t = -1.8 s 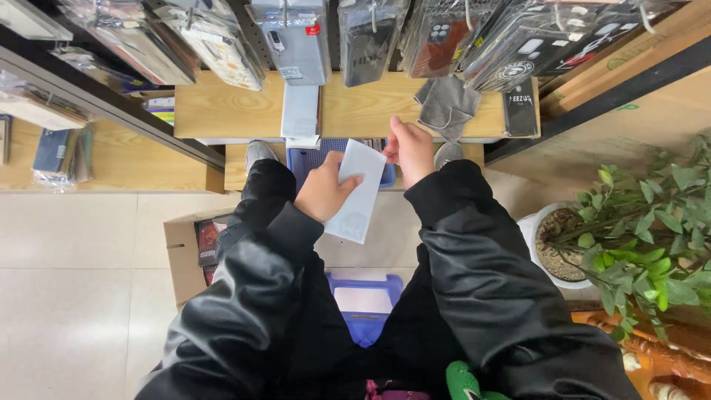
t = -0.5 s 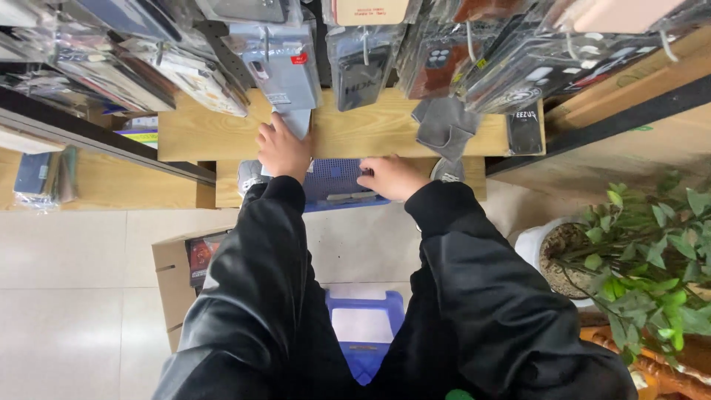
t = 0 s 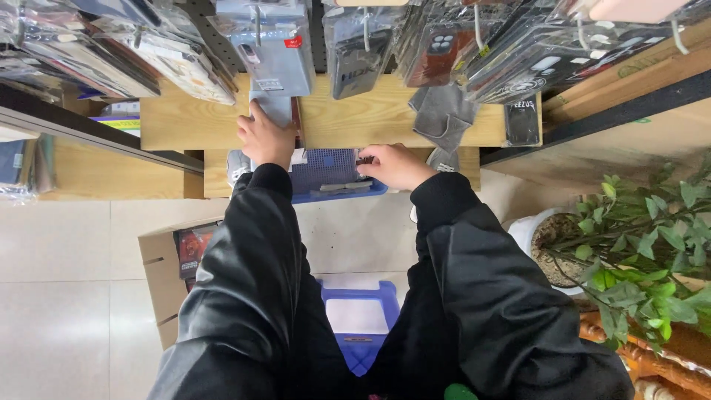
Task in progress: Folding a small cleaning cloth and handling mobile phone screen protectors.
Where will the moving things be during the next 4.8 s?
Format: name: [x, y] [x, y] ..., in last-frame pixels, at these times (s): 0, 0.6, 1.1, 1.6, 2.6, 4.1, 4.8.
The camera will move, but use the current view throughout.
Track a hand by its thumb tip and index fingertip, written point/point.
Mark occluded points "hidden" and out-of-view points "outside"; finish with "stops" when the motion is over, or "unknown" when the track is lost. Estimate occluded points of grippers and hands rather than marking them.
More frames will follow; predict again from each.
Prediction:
white screen protector sleeves: [271, 111] [344, 149] [356, 140] [366, 117] [363, 137] [415, 136] [381, 184]
red tempered glass box: [295, 118] [295, 118] [295, 118] [295, 118] [295, 118] [315, 134] [318, 154]
left hand: [293, 126]/[254, 106] [335, 151]/[331, 138] [345, 140]/[336, 135] [348, 118]/[342, 108] [343, 128]/[341, 124] [306, 154]/[305, 137] [299, 190]/[305, 157]
right hand: [359, 168]/[361, 158] [356, 152]/[364, 140] [367, 143]/[369, 140] [373, 123]/[376, 117] [371, 136]/[372, 133] [390, 162]/[393, 163] [365, 210]/[367, 205]

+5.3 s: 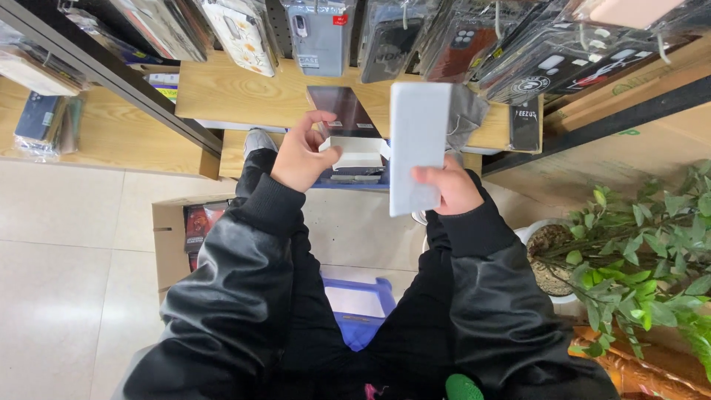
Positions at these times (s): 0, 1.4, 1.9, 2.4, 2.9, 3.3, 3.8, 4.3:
white screen protector sleeves: [419, 148] [378, 153] hidden hidden hidden hidden hidden hidden
red tempered glass box: [345, 120] [340, 119] [365, 129] [369, 118] [378, 117] [378, 116] [376, 106] [376, 99]
left hand: [335, 150]/[331, 118] [353, 159]/[341, 127] [356, 156]/[348, 129] [365, 159]/[357, 130] [365, 157]/[361, 130] [349, 141]/[358, 128] [359, 149]/[362, 130] [370, 162]/[366, 134]
right hand: [400, 180]/[402, 170] [407, 146]/[401, 148] [410, 149]/[406, 128] [402, 159]/[404, 137] [408, 157]/[407, 136] [400, 162]/[405, 140] [398, 159]/[397, 143] [397, 162]/[394, 152]

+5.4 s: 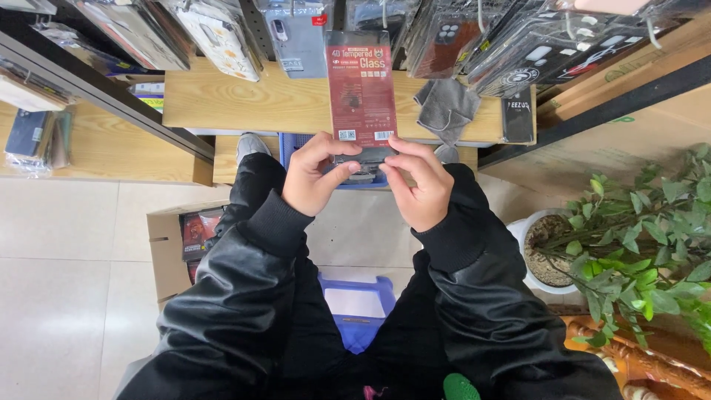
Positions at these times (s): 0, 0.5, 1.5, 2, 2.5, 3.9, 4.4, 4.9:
red tempered glass box: [361, 96] [365, 96] [389, 96] [328, 92] [302, 102] [220, 278] [220, 276] [216, 268]
left hand: [358, 164]/[358, 148] [365, 167]/[361, 152] [358, 165]/[355, 153] [316, 142]/[326, 106] [297, 158]/[294, 119] [219, 300]/[212, 297] [223, 308]/[217, 300] [234, 281]/[224, 269]
right hand: [383, 162]/[386, 159] [376, 167]/[391, 126] [369, 167]/[377, 143] [347, 180]/[351, 158] [371, 169]/[375, 163] [408, 182]/[401, 173] stops

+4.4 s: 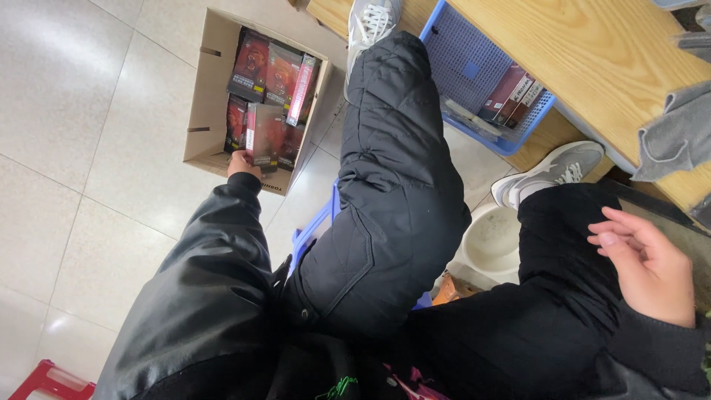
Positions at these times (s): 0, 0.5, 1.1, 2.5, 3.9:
red tempered glass box: [264, 133] [266, 127] [273, 119] hidden hidden
red tempered glass box: [508, 94] [508, 94] [508, 94] [498, 113] [655, 141]
grey cleaning cloth: [677, 133] [677, 133] [677, 133] [677, 133] [710, 122]
left hand: [255, 171]/[252, 158] [281, 153]/[274, 132] [292, 151]/[275, 116] [501, 132]/[511, 99] [583, 208]/[620, 149]
right hand: [606, 237]/[605, 213] [604, 236]/[602, 212] [598, 236]/[599, 209] [705, 265]/[706, 231] [683, 175]/outside

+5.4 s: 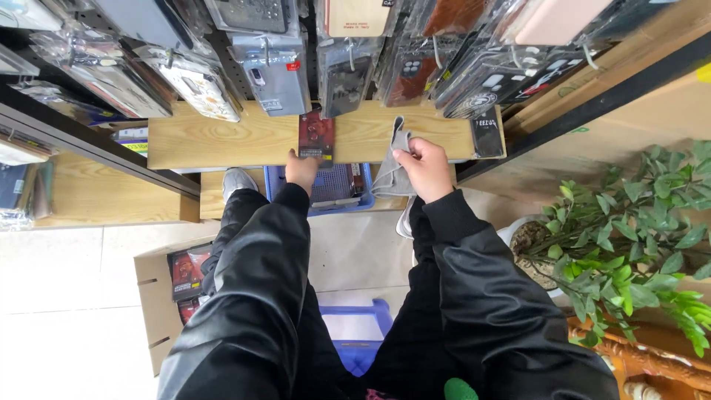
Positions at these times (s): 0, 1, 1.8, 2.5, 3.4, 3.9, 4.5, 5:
grey cleaning cloth: [396, 161] [370, 144] [324, 171] [330, 168] [348, 190] [326, 158] [350, 157] [351, 153]
left hand: [321, 156]/[294, 150] [299, 138]/[296, 142] [335, 152]/[334, 152] [346, 162]/[334, 146] [341, 164]/[343, 164] [269, 127]/[263, 117] [279, 157]/[284, 141] [281, 153]/[282, 144]
right hand: [397, 152]/[405, 161] [452, 123]/[451, 138] [349, 173]/[341, 168] [348, 179]/[344, 159] [359, 187]/[358, 184] [393, 173]/[391, 172] [418, 151]/[414, 137] [426, 143]/[426, 131]

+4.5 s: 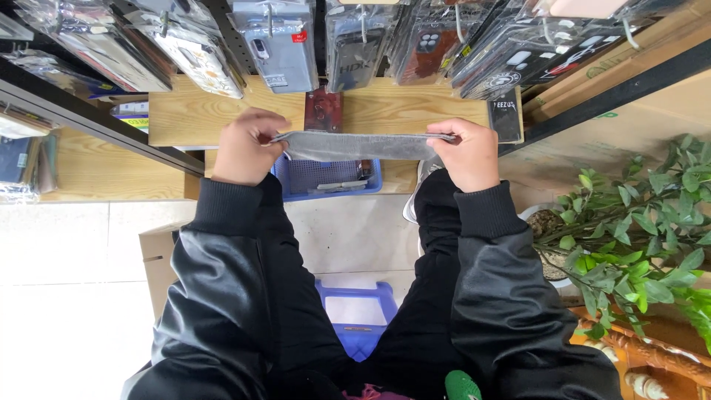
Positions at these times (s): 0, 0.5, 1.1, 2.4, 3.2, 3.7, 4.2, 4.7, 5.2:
grey cleaning cloth: [361, 146] [363, 141] [372, 138] [360, 164] [358, 138] [351, 158] [349, 148] [367, 178] [353, 161]
left hand: [285, 142]/[291, 126] [288, 139]/[288, 128] [294, 131]/[290, 123] [366, 156]/[360, 147] [358, 156]/[353, 136] [331, 148]/[340, 137] [310, 148]/[321, 135] [365, 187]/[359, 171] [325, 144]/[321, 150]
right hand: [433, 139]/[430, 124] [442, 131]/[443, 118] [454, 123]/[460, 111] [366, 156]/[368, 151] [365, 163]/[359, 147] [367, 167]/[371, 151] [376, 155]/[381, 148] [369, 169]/[372, 146] [387, 183]/[382, 153]

